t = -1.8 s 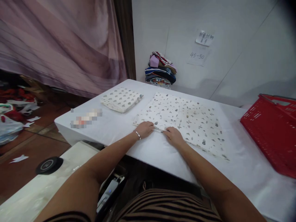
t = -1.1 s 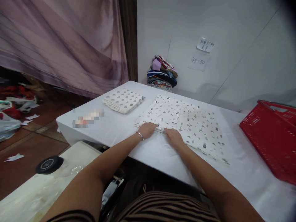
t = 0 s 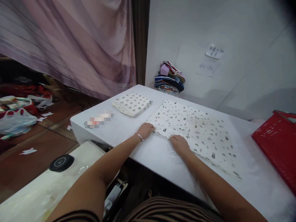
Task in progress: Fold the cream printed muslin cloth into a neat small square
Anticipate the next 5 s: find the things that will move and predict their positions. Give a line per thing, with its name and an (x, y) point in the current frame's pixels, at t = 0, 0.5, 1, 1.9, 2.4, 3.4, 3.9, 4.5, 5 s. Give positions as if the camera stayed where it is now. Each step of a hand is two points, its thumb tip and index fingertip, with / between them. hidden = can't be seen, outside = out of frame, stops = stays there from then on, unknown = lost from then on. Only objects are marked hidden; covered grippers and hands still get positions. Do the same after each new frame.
left hand: (151, 130)/(155, 130) (148, 132)/(152, 130) (145, 129)/(150, 129) (172, 139)/(172, 138) (172, 138)/(172, 136) (170, 138)/(171, 138) (173, 144)/(173, 145) (162, 140)/(166, 140) (152, 134)/(155, 134)
right hand: (174, 141)/(170, 139) (175, 143)/(170, 140) (174, 142)/(169, 138) (177, 142)/(174, 134) (244, 173)/(239, 168) (233, 170)/(239, 173) (244, 177)/(251, 181) (230, 169)/(228, 164) (193, 161)/(190, 150)

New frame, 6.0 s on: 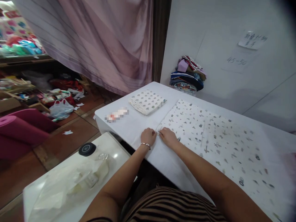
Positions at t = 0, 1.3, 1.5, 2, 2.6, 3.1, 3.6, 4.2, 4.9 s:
cream printed muslin cloth: (204, 133) (202, 132) (202, 132) (203, 132) (202, 133) (201, 131) (202, 130) (203, 124) (197, 142)
left hand: (155, 133)/(154, 134) (155, 133)/(154, 135) (155, 133)/(154, 134) (154, 130)/(154, 132) (154, 130)/(153, 130) (155, 132)/(155, 127) (155, 131)/(154, 126) (157, 135)/(159, 130) (157, 135)/(158, 129)
right hand: (160, 134)/(160, 135) (160, 132)/(160, 135) (160, 132)/(160, 134) (163, 129)/(163, 131) (160, 131)/(161, 134) (157, 133)/(157, 134) (163, 132)/(157, 132) (170, 117)/(168, 118) (170, 117)/(165, 118)

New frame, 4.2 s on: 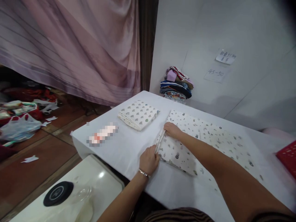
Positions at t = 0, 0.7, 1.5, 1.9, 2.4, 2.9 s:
cream printed muslin cloth: (203, 137) (199, 158) (196, 156) (194, 150) (195, 155) (193, 153)

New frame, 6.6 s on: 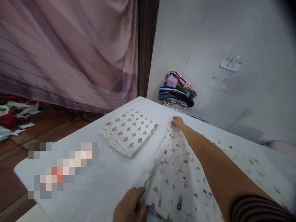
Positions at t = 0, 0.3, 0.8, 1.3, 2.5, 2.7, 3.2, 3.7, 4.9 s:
cream printed muslin cloth: (197, 170) (218, 159) (221, 170) (218, 183) (219, 185) (222, 186) (223, 190) (222, 191) (216, 169)
left hand: (141, 200)/(145, 190) (141, 199)/(144, 188) (141, 201)/(144, 188) (140, 198)/(141, 184) (142, 184)/(140, 176) (142, 182)/(140, 177) (140, 182)/(138, 175) (140, 191)/(137, 177) (164, 145)/(163, 143)
right hand: (173, 121)/(172, 119) (174, 131)/(172, 128) (171, 137)/(173, 132) (147, 193)/(147, 169) outside outside outside outside (174, 142)/(171, 139)

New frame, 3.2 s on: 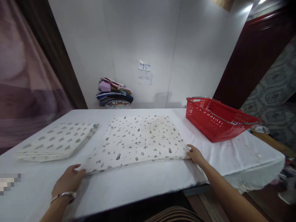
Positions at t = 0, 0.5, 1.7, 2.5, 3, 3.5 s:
cream printed muslin cloth: (140, 137) (141, 138) (143, 132) stops
left hand: (81, 168)/(80, 166) (82, 172)/(79, 169) (106, 137)/(106, 137) (108, 133)/(107, 137) (107, 133)/(106, 133) (109, 129)/(107, 130)
right hand: (188, 153)/(186, 145) (178, 148)/(174, 143) (113, 132)/(112, 131) (110, 132)/(111, 133) (120, 128)/(120, 126) (122, 129)/(123, 126)

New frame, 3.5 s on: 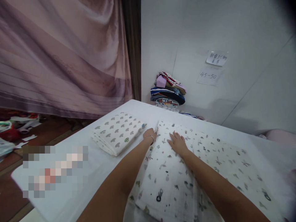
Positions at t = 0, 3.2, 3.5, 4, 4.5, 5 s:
cream printed muslin cloth: (197, 155) (191, 168) (193, 170) (197, 172) (209, 187) (208, 186)
left hand: (156, 132)/(154, 132) (159, 143)/(157, 134) (160, 152)/(157, 140) (159, 178)/(158, 160) outside outside
right hand: (169, 140)/(170, 135) (240, 177)/(240, 170) (253, 196)/(249, 183) outside/(267, 214) outside outside

